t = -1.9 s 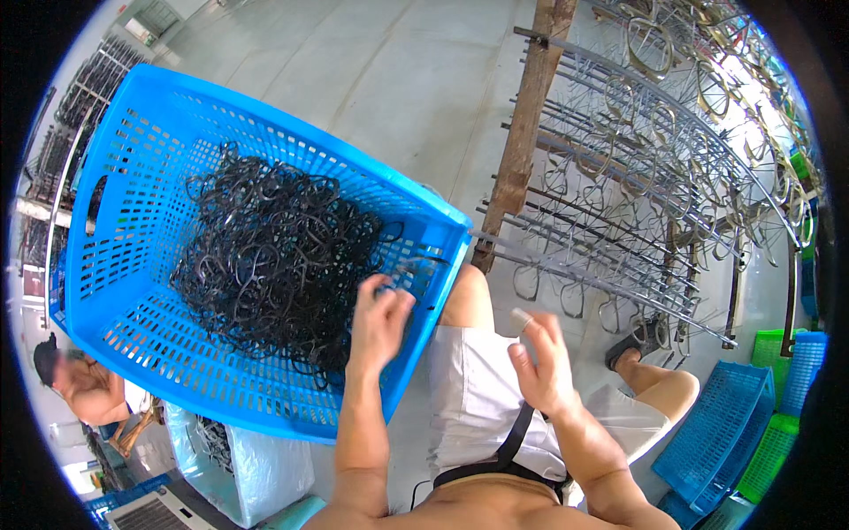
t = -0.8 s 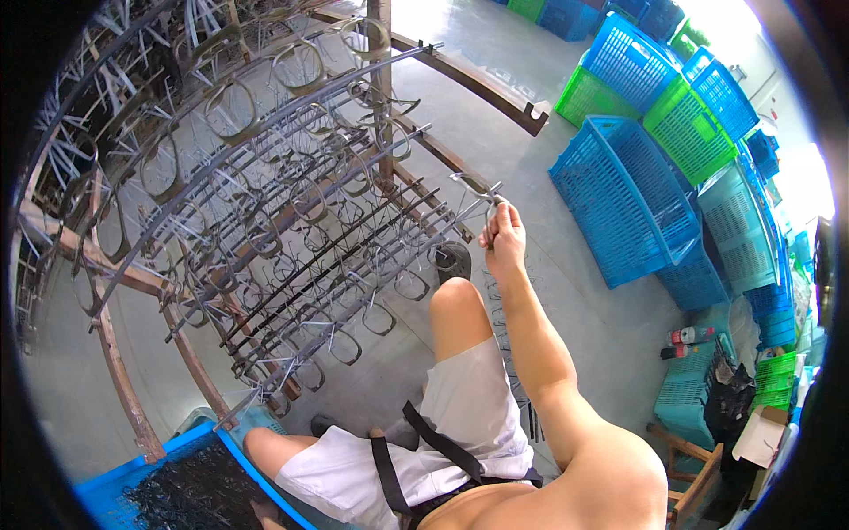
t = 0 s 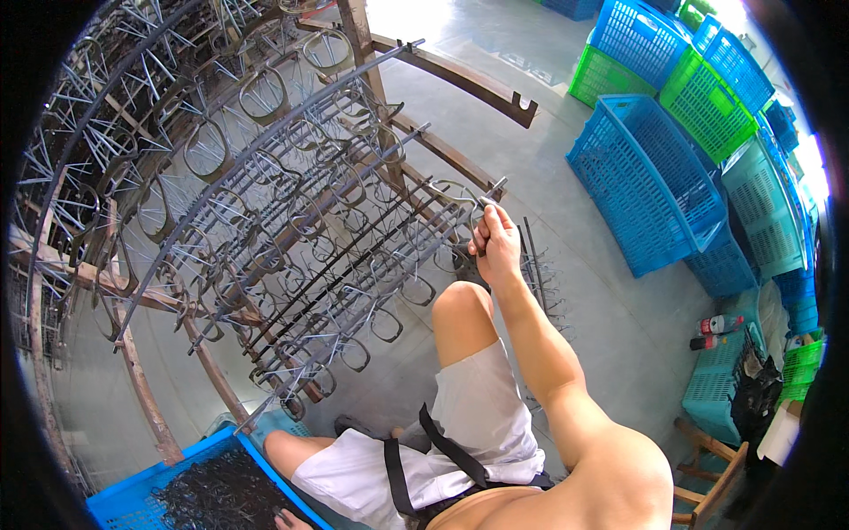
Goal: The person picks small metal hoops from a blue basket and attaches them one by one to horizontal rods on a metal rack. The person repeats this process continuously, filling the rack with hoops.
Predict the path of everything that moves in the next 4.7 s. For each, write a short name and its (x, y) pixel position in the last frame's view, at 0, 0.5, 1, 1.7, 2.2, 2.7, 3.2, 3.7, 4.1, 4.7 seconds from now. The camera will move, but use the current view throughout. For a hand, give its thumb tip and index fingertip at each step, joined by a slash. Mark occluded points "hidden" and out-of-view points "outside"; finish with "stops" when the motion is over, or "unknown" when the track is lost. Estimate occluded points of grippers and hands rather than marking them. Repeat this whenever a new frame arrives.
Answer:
dark eyeglass-frame hoop: (463, 209) (454, 210) (447, 211) (444, 209) (455, 217) stops
dark eyeglass-frame hoop: hidden hidden hidden hidden (327, 462) (415, 236) (409, 243) (399, 254) (400, 251) (414, 259)
dark eyeglass-frame hoop: hidden hidden hidden hidden (297, 464) (354, 444) (360, 432) (393, 429) (393, 427) (370, 329)
dark eyeglass-frame hoop: hidden hidden hidden hidden (290, 464) (357, 430) (333, 424) (385, 395) (362, 384) (399, 389)
left hand: (284, 512)/(282, 513) (269, 524)/(270, 522) (215, 526)/(218, 522) (231, 509)/(220, 510) (351, 469)/(320, 457) (316, 447)/(308, 437) (328, 422)/(333, 412) (348, 423)/(368, 418) (356, 427)/(367, 419) (400, 384)/(399, 380)
right hand: (491, 207)/(483, 207) (472, 211)/(464, 205) (460, 219)/(455, 207) (463, 201)/(456, 194) (360, 456)/(347, 443) (441, 238)/(435, 228) (432, 232)/(424, 226) (413, 251)/(414, 238) (420, 246)/(420, 233) (406, 346)/(394, 326)

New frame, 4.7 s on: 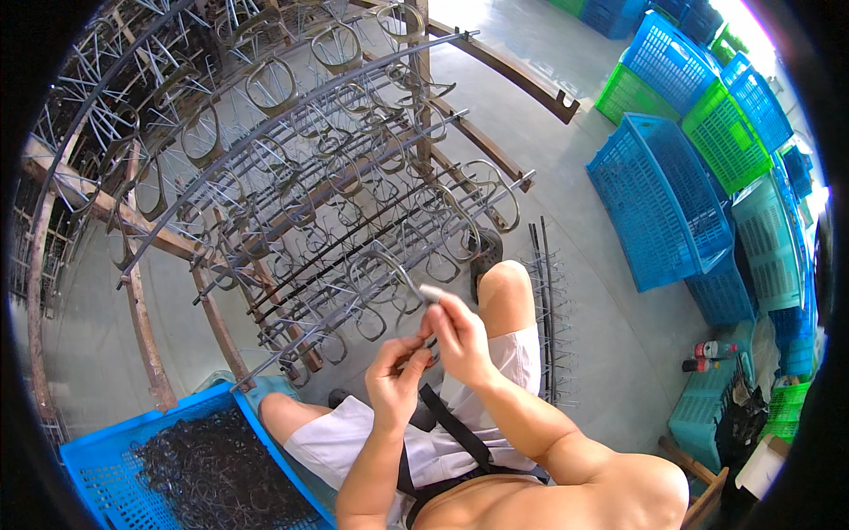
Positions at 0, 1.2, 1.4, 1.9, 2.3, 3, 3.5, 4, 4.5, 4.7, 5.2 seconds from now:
dark eyeglass-frame hoop: (405, 285) (395, 251) (391, 255) (402, 249) (394, 253) (403, 254) stops
dark eyeglass-frame hoop: (418, 355) (407, 383) (396, 377) (371, 362) (379, 362) (376, 349) (373, 287) (360, 283) (346, 290) (347, 291) (354, 283)
left hand: (420, 349)/(418, 346) (379, 399)/(369, 393) (377, 410)/(367, 402) (364, 420)/(350, 412) (371, 419)/(357, 412) (380, 400)/(366, 397) (249, 416)/(242, 413) (263, 448)/(264, 451) (285, 481)/(278, 464) (269, 476)/(261, 468) (215, 482)/(213, 483)
right hand: (433, 309)/(424, 289) (414, 252)/(408, 240) (405, 258)/(404, 243) (420, 249)/(417, 234) (410, 253)/(408, 237) (397, 351)/(405, 306) (383, 289)/(378, 279) (380, 277)/(376, 266) (357, 295)/(357, 277) (362, 292)/(361, 274) (370, 279)/(369, 261)

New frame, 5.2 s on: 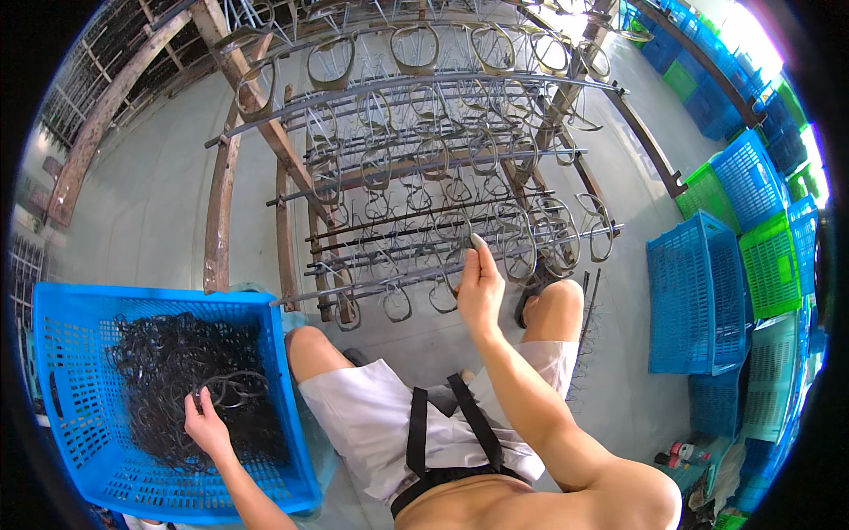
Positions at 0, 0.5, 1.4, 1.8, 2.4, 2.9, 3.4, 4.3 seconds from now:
dark eyeglass-frame hoop: (232, 390) (257, 375) (408, 361) (418, 241) (408, 253) (397, 257) stops
dark eyeglass-frame hoop: (225, 395) (261, 388) (396, 383) (312, 384) (282, 359) (298, 363) (302, 357) (324, 316)
left hand: (202, 392)/(199, 392) (233, 398)/(239, 402) (406, 413)/(406, 397) (295, 388)/(290, 386) (262, 375)/(274, 379) (277, 374)/(287, 379) (282, 372)/(294, 377) (322, 338)/(328, 329)
right hand: (472, 252)/(474, 236) (478, 248)/(477, 238) (407, 346)/(408, 349) (443, 286)/(442, 262) (425, 250)/(424, 244) (411, 254)/(411, 247) (413, 255)/(419, 241) (356, 324)/(363, 289)

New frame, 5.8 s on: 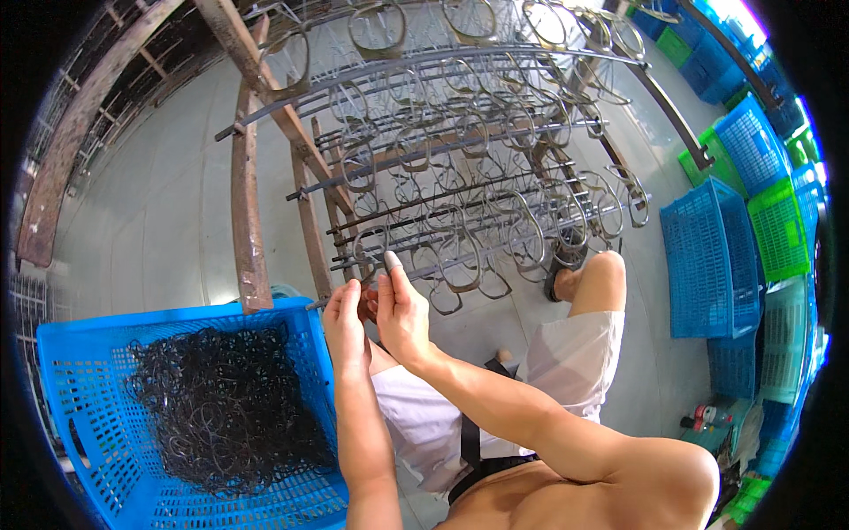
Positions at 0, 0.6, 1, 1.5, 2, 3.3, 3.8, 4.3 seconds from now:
dark eyeglass-frame hoop: (629, 196) (629, 196) (629, 196) (629, 196) (629, 196) (637, 193) (735, 204) hidden
dark eyeglass-frame hoop: (601, 205) (601, 205) (601, 205) (601, 205) (601, 205) (612, 204) (709, 211) hidden
dark eyeglass-frame hoop: (371, 265) (369, 265) (366, 267) (364, 272) (375, 266) hidden (310, 358) hidden
metal rod with wire clips: (486, 253) (486, 253) (486, 253) (486, 253) (486, 253) (520, 232) (602, 233) hidden
left hand: (351, 281)/(363, 282) (347, 275)/(362, 285) (347, 246)/(352, 259) (344, 240)/(353, 251) (348, 256)/(361, 262) (339, 300)/(331, 289) (244, 389)/(205, 384) unknown
right hand: (382, 278)/(388, 254) (385, 281)/(389, 255) (380, 283)/(385, 258) (380, 280)/(386, 253) (390, 280)/(397, 252) (646, 227)/(651, 205) (721, 180)/(719, 178) unknown

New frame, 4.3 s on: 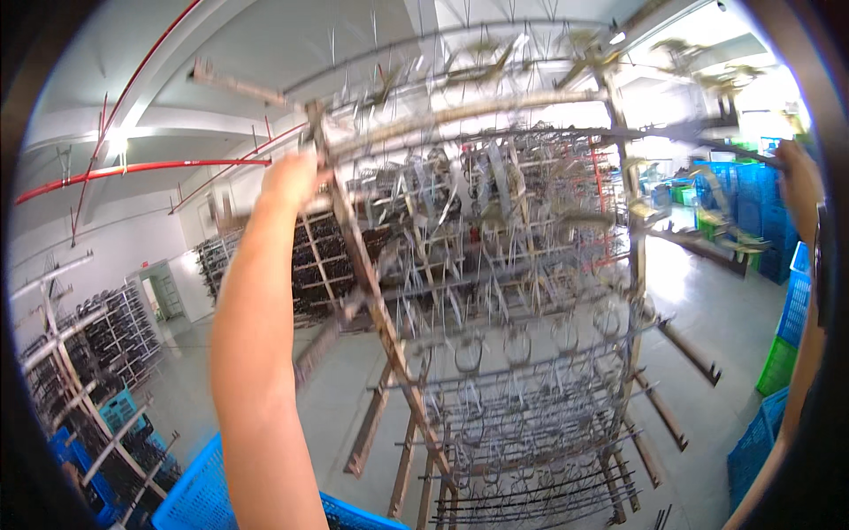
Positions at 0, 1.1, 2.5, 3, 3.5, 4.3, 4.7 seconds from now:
metal rod with wire clips: (544, 132) (462, 88) hidden hidden hidden hidden hidden
metal rod with wire clips: hidden hidden outside outside (537, 523) stops
left hand: (333, 174)/(320, 173) (280, 104)/(285, 130) outside (429, 529)/outside outside outside outside

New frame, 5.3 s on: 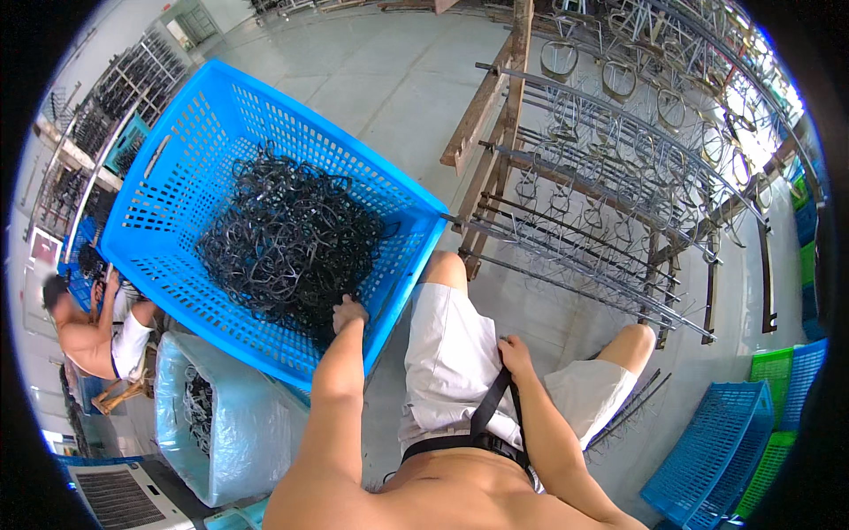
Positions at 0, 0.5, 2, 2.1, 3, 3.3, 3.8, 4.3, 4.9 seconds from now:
dark eyeglass-frame hoop: hidden (326, 287) (691, 316) (690, 315) (688, 311) (684, 308) (689, 309) (693, 317) (693, 317)
dark eyeglass-frame hoop: hidden (323, 293) (376, 256) (377, 254) (391, 253) (391, 251) (432, 281) (570, 362) (671, 302)
small bunch of dark eyeglass-frame hoops: hidden (320, 298) (369, 249) (371, 245) (388, 242) (389, 236) (434, 257) (555, 306) (573, 341)
left hand: (354, 300)/(349, 297) (305, 275)/(306, 279) (347, 234)/(342, 226) (350, 232)/(344, 223) (367, 233)/(374, 227) (362, 222)/(371, 221) (361, 272)/(379, 270) (534, 370)/(548, 354) (540, 347)/(548, 340)
right hand: (501, 341)/(504, 340) (505, 330)/(508, 327) (702, 336)/(698, 331) (699, 331)/(696, 327) (695, 326)/(693, 318) (688, 320)/(691, 314) (699, 320)/(698, 313) (588, 362)/(596, 336) (673, 309)/(677, 309)

